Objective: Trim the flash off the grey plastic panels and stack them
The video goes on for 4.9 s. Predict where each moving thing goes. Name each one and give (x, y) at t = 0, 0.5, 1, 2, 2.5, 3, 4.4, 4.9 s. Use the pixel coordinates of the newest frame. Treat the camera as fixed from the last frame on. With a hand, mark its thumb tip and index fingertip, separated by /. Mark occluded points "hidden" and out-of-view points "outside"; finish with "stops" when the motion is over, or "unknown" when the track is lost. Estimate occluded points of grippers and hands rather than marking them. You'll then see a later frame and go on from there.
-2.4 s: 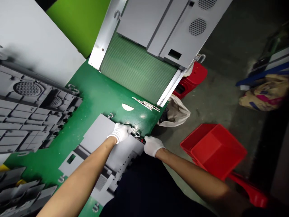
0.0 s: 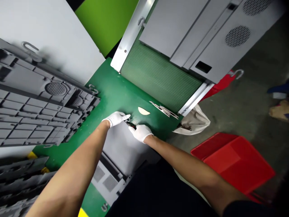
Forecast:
red and black cutting pliers: (131, 125) (131, 124) (131, 124) (170, 143) (171, 135) (161, 149) (158, 148) (156, 149)
left hand: (131, 117)/(126, 121) (133, 118)/(126, 122) (134, 118)/(129, 121) (144, 153)/(141, 144) unknown
right hand: (130, 127)/(136, 131) (128, 127)/(135, 129) (129, 127)/(135, 130) (170, 143)/(171, 153) (171, 136)/(170, 145) (162, 152)/(166, 157) (157, 150)/(162, 152) (154, 151)/(160, 154)

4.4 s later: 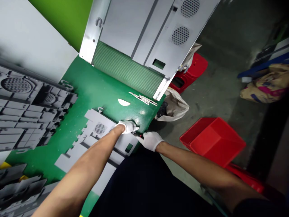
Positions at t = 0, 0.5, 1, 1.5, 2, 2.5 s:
grey plastic panel: hidden (95, 155) (93, 155) (91, 159) (94, 162) (96, 159)
red and black cutting pliers: (140, 136) (137, 137) (137, 136) (135, 138) (139, 134) (103, 122)
right hand: (137, 137)/(144, 139) (133, 139)/(142, 141) (133, 138)/(142, 140) (132, 140)/(140, 141) (136, 135)/(142, 142) (97, 125)/(109, 126)

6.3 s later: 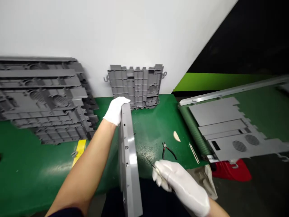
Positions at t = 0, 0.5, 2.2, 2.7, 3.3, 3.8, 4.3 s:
grey plastic panel: (129, 157) (119, 162) (124, 160) (123, 160) (112, 154) stops
small trimming knife: (158, 171) (121, 197) (126, 210) (126, 211) (119, 117) (112, 108) (112, 108)
left hand: (128, 102)/(125, 104) (117, 102)/(114, 106) (118, 102)/(115, 106) (118, 102)/(115, 106) (113, 100)/(109, 105) (108, 94)/(111, 103) (109, 95)/(111, 106)
right hand: (156, 163)/(155, 179) (121, 197)/(141, 206) (132, 216)/outside (130, 216)/outside (120, 118)/(133, 128) (109, 107)/(125, 112) (110, 108)/(126, 113)

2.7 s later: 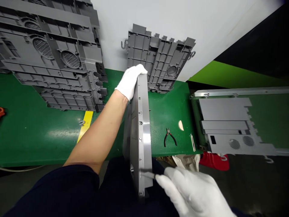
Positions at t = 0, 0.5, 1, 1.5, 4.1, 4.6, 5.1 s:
grey plastic panel: (141, 133) (136, 125) (136, 124) (136, 125) (166, 137) (145, 140) (144, 139)
small trimming knife: (153, 175) (153, 85) (140, 75) (140, 75) (175, 123) (171, 152) (158, 159)
left hand: (146, 70)/(141, 74) (144, 64)/(136, 70) (138, 55)/(137, 68) (139, 56)/(137, 72) (118, 90)/(121, 100) (145, 76)/(140, 78) (142, 77)/(137, 79)
right hand: (160, 180)/(172, 195) (159, 85)/(166, 101) (140, 71)/(151, 84) (141, 72)/(153, 85) (164, 143)/(178, 139) (178, 150)/(179, 162) (170, 162)/(181, 174)

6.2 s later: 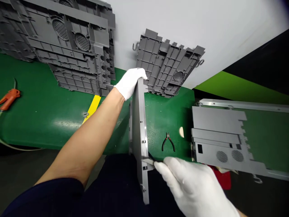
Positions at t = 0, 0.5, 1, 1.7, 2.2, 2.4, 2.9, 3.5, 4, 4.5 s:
grey plastic panel: (140, 136) (139, 136) (140, 136) (139, 137) (139, 134) (138, 133) (138, 130) (139, 130) (138, 132) (137, 127)
small trimming knife: (153, 163) (149, 156) (151, 158) (156, 143) (160, 105) (148, 82) (142, 78) (144, 81) (145, 87) hidden
right hand: (158, 166)/(173, 179) (158, 159)/(174, 172) (159, 163)/(174, 177) (152, 146)/(164, 159) (166, 106)/(170, 123) (149, 79)/(157, 93) (143, 76)/(154, 89) (146, 79)/(157, 90) (150, 85)/(158, 98) unknown

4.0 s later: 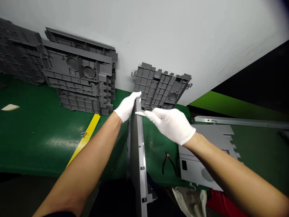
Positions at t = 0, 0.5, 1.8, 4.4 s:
grey plastic panel: (138, 157) (138, 153) (70, 93) hidden
small trimming knife: (144, 114) hidden (171, 142) hidden
left hand: (142, 91)/(138, 101) (144, 105)/(146, 108) (64, 68)/(61, 60) unknown

